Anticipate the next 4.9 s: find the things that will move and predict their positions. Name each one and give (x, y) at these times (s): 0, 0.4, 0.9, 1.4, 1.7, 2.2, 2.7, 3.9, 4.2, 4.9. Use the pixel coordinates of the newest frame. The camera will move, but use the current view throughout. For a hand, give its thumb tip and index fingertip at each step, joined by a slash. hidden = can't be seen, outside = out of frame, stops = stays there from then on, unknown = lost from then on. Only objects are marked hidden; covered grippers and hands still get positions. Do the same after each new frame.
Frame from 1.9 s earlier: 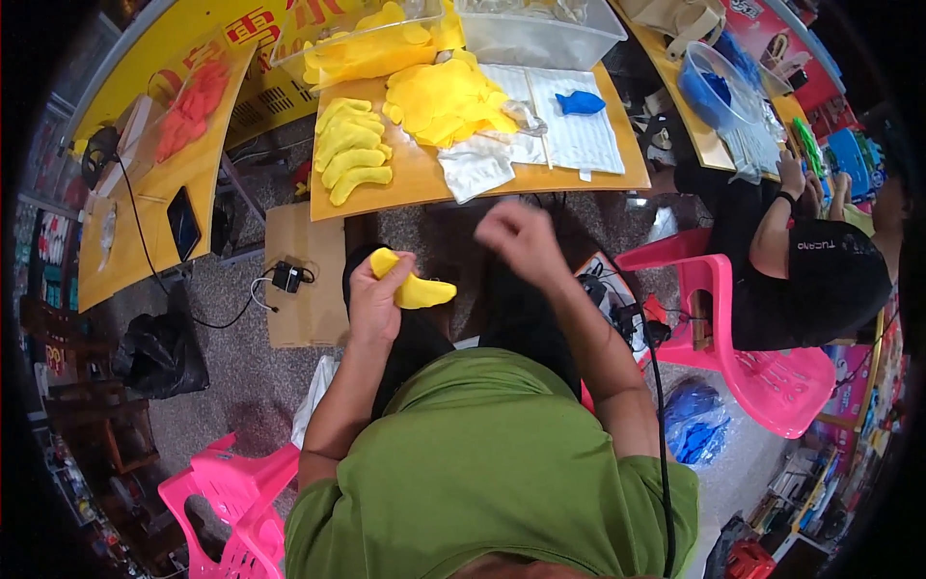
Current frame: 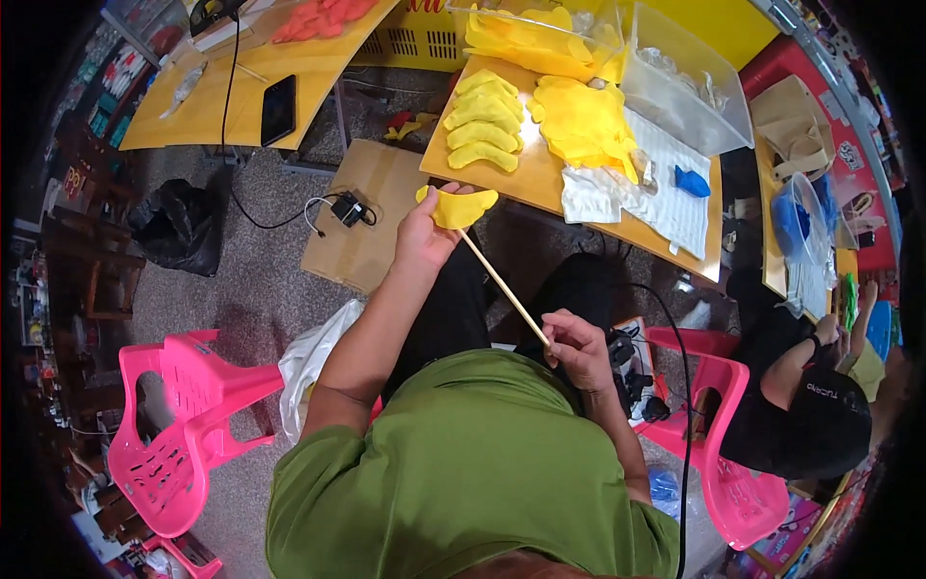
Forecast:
yellow banana-shaped fabric piece: (457, 208) (512, 255) (522, 247) (524, 247) (525, 262) (519, 270) (522, 267) (533, 280) (534, 292) (531, 291)
long wooden stick: (505, 288) (525, 301) (530, 297) (528, 295) (527, 302) (528, 307) (529, 308) (534, 317) (536, 323) (530, 325)
left hand: (427, 186)/(453, 184) (500, 224)/(515, 226) (524, 240)/(524, 221) (500, 221)/(497, 216) (510, 226)/(509, 227) (515, 235)/(511, 240) (506, 227)/(519, 227) (506, 251)/(508, 251) (507, 258)/(516, 259) (531, 261)/(529, 264)
right hand: (551, 348)/(546, 320) (535, 333)/(526, 317) (544, 332)/(536, 323) (539, 326)/(536, 315) (541, 328)/(538, 317) (548, 333)/(543, 321) (545, 332)/(539, 323) (544, 337)/(533, 345) (547, 343)/(536, 355) (540, 338)/(527, 345)

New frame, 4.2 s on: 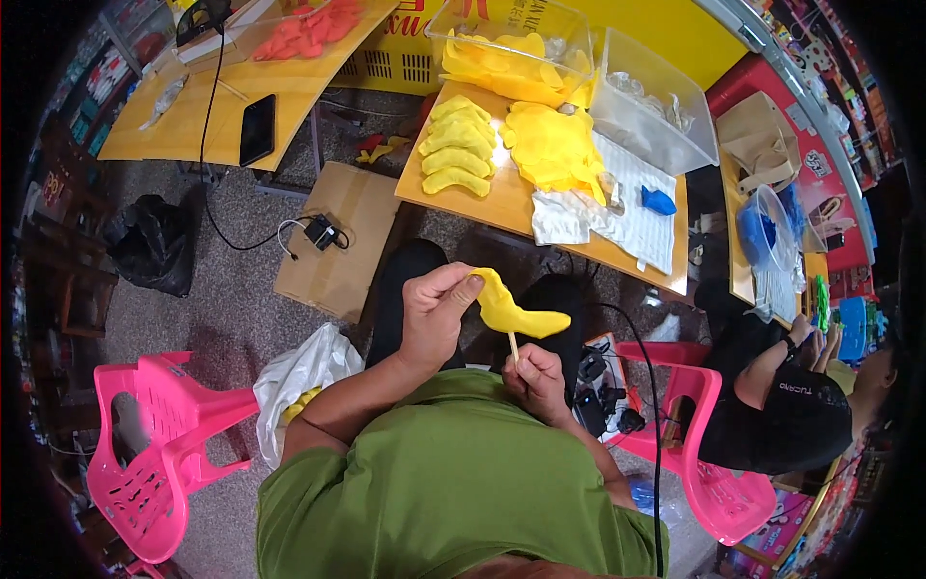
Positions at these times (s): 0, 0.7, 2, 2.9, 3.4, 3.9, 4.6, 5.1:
yellow banana-shaped fabric piece: (509, 311) (506, 310) (495, 284) (481, 282) (494, 284) (495, 295) (494, 282) (502, 288)
long wooden stick: (512, 340) (508, 340) (509, 327) (506, 321) (508, 334) stops
left hand: (483, 280)/(491, 280) (506, 282)/(504, 284) (504, 274)/(493, 283) (474, 255)/(489, 256) (471, 256)/(489, 252) (489, 268)/(501, 267) (485, 256)/(490, 257) (508, 273)/(506, 276)
right hand: (522, 360)/(511, 372) (515, 355)/(502, 363) (519, 348)/(510, 355) (516, 343)/(506, 353) (515, 354)/(504, 367) (519, 351)/(508, 364) (518, 345)/(507, 360) (519, 342)/(509, 356)

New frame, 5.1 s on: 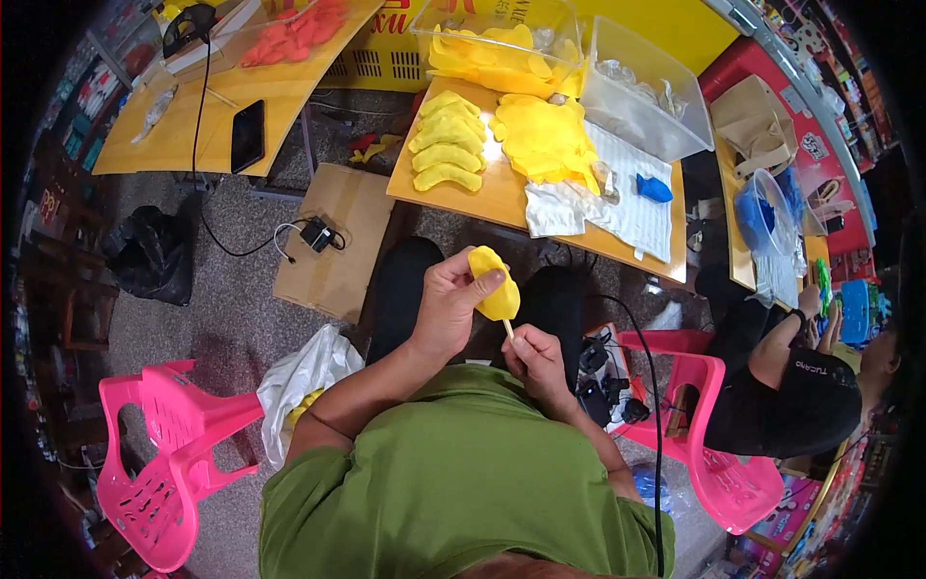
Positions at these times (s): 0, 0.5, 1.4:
yellow banana-shaped fabric piece: (495, 284) (487, 290) (443, 259)
long wooden stick: (508, 327) (505, 331) (592, 254)
left hand: (500, 269)/(498, 272) (503, 276)/(498, 281) (429, 230)/(438, 228)
right hand: (516, 337)/(507, 351) (514, 344)/(504, 352) (582, 279)/(575, 275)

